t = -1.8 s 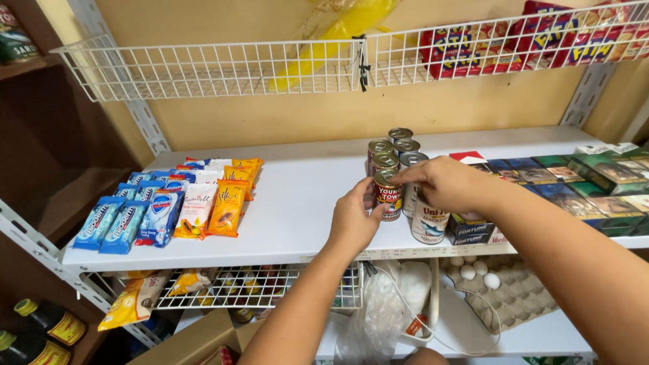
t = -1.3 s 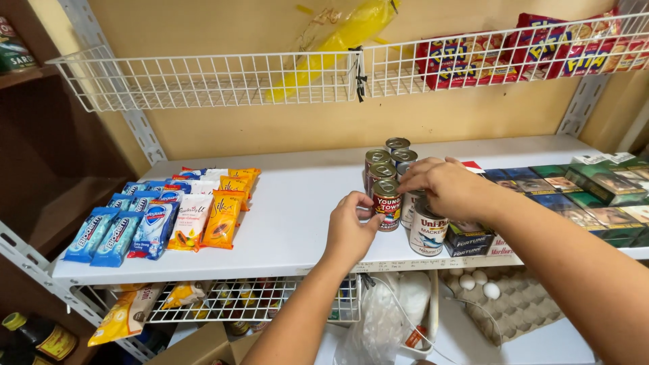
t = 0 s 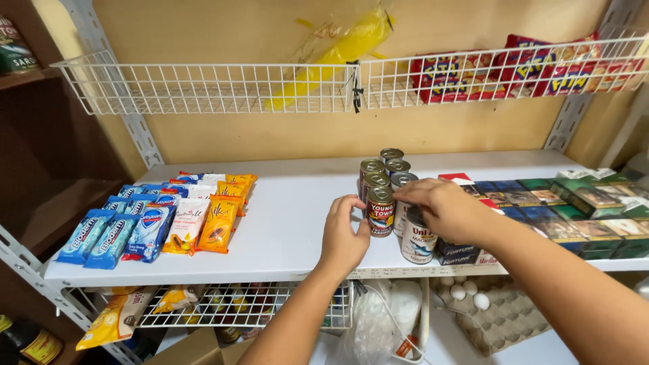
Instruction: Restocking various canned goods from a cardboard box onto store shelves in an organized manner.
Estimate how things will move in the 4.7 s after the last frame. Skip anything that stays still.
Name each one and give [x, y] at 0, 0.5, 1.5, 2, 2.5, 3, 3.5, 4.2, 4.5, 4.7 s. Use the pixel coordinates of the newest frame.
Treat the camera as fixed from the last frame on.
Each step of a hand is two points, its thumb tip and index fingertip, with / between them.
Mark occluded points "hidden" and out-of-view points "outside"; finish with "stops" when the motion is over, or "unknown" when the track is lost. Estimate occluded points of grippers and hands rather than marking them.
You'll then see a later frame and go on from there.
left hand: [366, 222]/[361, 206] [442, 248]/[448, 234] outside outside outside outside outside outside outside outside
right hand: [429, 213]/[397, 195] [474, 247]/[447, 216] outside unknown

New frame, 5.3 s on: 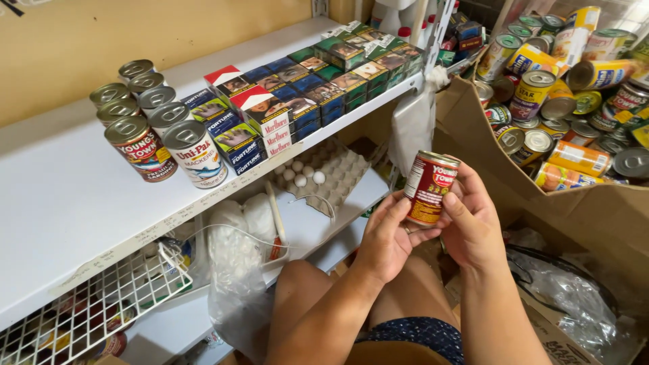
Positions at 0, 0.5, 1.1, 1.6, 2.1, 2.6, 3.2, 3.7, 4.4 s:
maroon Young's Town sardine can: [430, 189] [430, 189] [448, 188] [442, 189] [438, 187] [443, 186] [400, 182] [267, 192] [171, 194]
left hand: [402, 201]/[418, 191] [397, 195]/[434, 199] [460, 227]/[432, 188] [431, 216]/[424, 185] [411, 205]/[425, 186] [429, 212]/[424, 186] [382, 214]/[378, 186] [252, 235]/[238, 202] [169, 224]/[134, 197]
right hand: [450, 195]/[449, 163] [450, 197]/[446, 163] [461, 198]/[475, 164] [462, 197]/[476, 162] [458, 204]/[472, 159] [461, 203]/[480, 160] [425, 210]/[425, 170] [290, 218]/[283, 182] [190, 254]/[183, 190]

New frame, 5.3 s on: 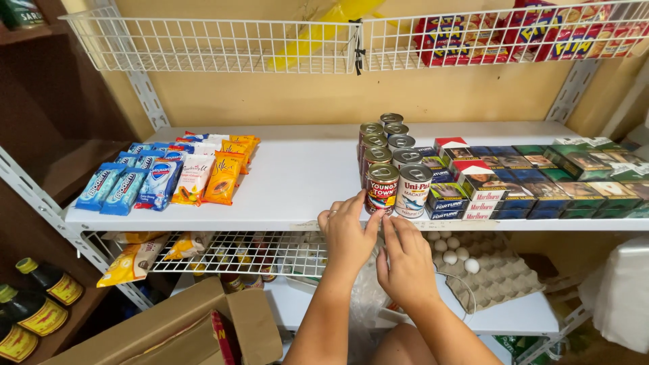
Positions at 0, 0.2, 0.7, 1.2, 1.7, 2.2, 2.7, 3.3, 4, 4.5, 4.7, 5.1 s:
left hand: [382, 212]/[363, 191] [382, 211]/[363, 190] [383, 208]/[364, 187] [353, 152]/[359, 152] [365, 150]/[370, 156] [365, 151]/[370, 156] [347, 135]/[352, 138] [363, 136]/[368, 144] [358, 119]/[364, 125] [362, 122]/[371, 129] stops

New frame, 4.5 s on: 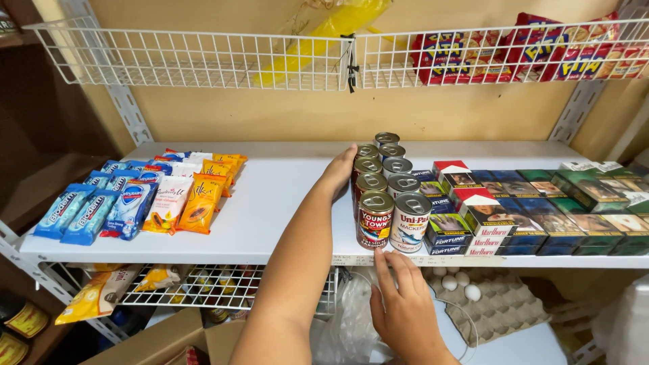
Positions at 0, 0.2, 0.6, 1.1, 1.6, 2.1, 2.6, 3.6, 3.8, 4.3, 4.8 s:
left hand: [353, 145]/[364, 151] [353, 145]/[361, 151] [355, 146]/[363, 154] [334, 142]/[338, 147] [371, 180]/[368, 163] outside outside unknown
right hand: [376, 289]/[378, 252] [375, 290]/[378, 252] [376, 291]/[380, 253] [376, 294]/[378, 253] [436, 318]/[433, 283] outside unknown

